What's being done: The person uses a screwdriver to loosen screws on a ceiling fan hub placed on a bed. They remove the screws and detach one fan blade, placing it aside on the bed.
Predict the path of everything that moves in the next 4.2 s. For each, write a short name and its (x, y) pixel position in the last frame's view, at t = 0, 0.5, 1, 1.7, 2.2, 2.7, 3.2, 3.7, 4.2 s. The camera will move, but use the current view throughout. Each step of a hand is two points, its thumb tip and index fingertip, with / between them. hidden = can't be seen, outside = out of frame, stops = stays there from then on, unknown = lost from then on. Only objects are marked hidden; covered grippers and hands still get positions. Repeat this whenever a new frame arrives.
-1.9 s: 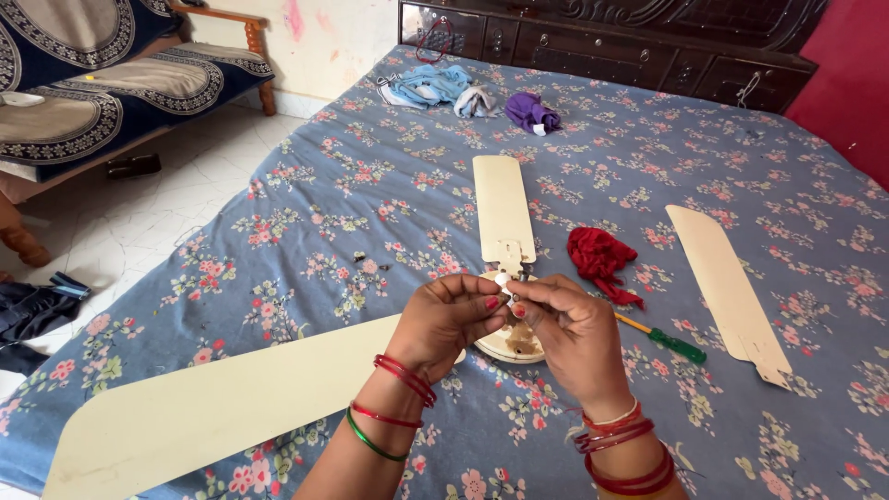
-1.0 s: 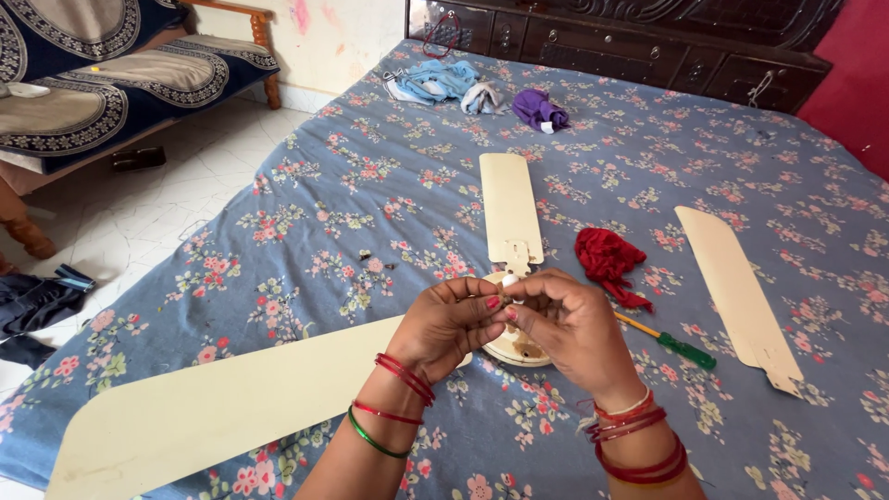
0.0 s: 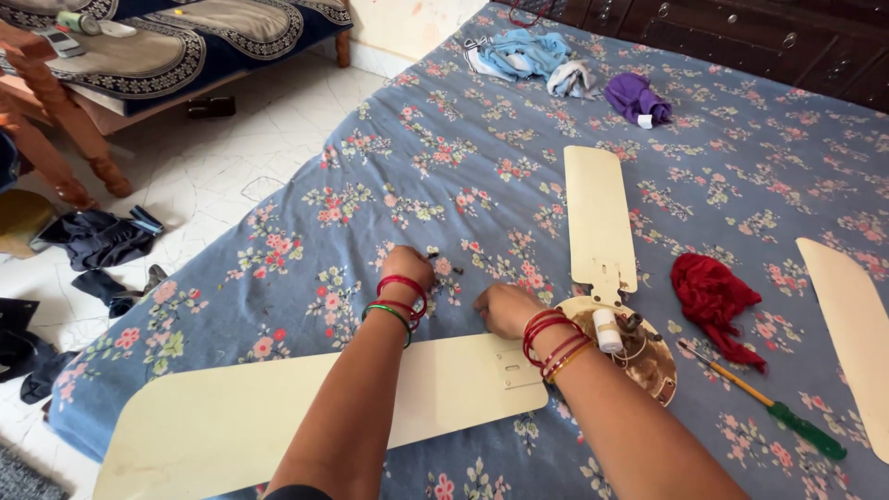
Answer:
left hand: (421, 262)/(421, 263) (423, 269)/(425, 267) (436, 295)/(424, 281) (565, 319)/(541, 287) (617, 410)/(603, 388) (597, 408)/(596, 383) (594, 412)/(594, 388) (578, 344)/(570, 322) (464, 271)/(467, 260)
right hand: (491, 316)/(477, 308) (496, 321)/(475, 307) (491, 314)/(473, 305) (676, 363)/(670, 351) (678, 400)/(678, 391) (666, 406)/(669, 397) (670, 408)/(670, 403) (618, 346)/(622, 344) (510, 285)/(503, 276)

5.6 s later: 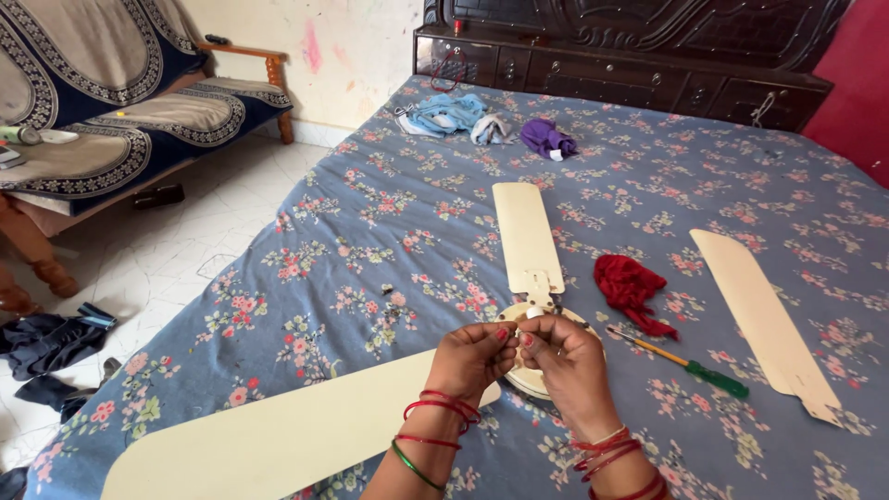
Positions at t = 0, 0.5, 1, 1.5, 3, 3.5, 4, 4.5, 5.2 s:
small metal screw: (517, 331) (541, 346) (546, 354) (551, 356) (398, 303) (393, 305) hidden hidden hidden
left hand: (500, 329)/(512, 331) (528, 345)/(538, 351) (534, 353)/(547, 356) (540, 353)/(546, 353) (391, 345)/(386, 330) (390, 336)/(387, 331) (389, 353)/(385, 334) (399, 346)/(394, 330) (554, 398)/(505, 325)
right hand: (526, 335)/(520, 328) (550, 354)/(543, 345) (558, 367)/(550, 350) (558, 367)/(553, 352) (406, 301)/(406, 304) (402, 301)/(402, 304) (413, 314)/(412, 298) (550, 279)/(546, 271) (611, 355)/(610, 337)

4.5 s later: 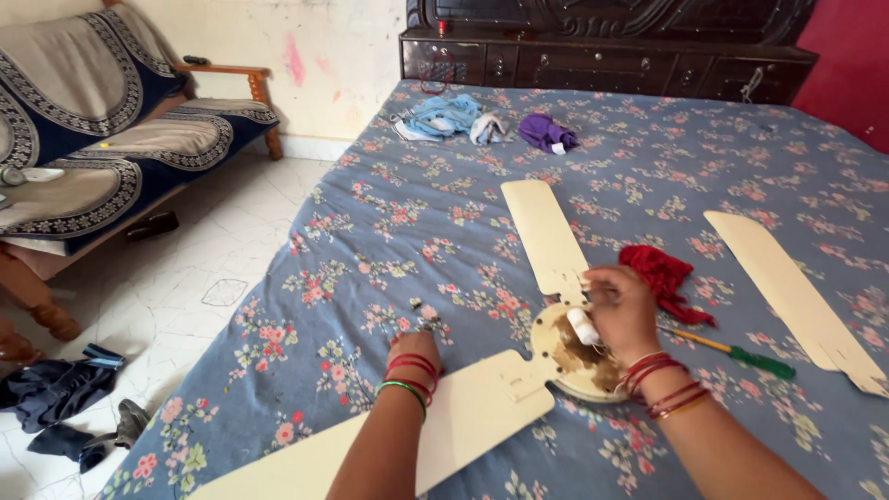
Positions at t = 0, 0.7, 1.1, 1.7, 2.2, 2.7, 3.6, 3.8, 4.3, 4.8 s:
cream ceiling fan with two blades: (586, 351) (596, 360) (593, 358) (592, 365) (595, 383) (616, 385) stops
screwdriver with green handle and yellow shaft: (726, 350) (726, 350) (726, 350) (726, 350) (726, 350) (726, 350) (714, 378) (733, 396) (753, 353) (738, 352)
left hand: (431, 364)/(423, 346) (605, 404)/(544, 334) (600, 405)/(577, 364) (570, 412)/(547, 363) (563, 427)/(550, 367) (625, 399)/(581, 328) (646, 387)/(615, 325) (651, 387)/(617, 331) (670, 367)/(652, 302) (726, 390)/(708, 387)
right hand: (591, 285)/(586, 276) (651, 353)/(646, 335) (635, 327)/(629, 321) (633, 357)/(627, 349) (641, 389)/(643, 383) (664, 389)/(665, 382) (727, 397)/(717, 369) (750, 414)/(735, 391) (792, 361)/(779, 359) (781, 322)/(763, 318)

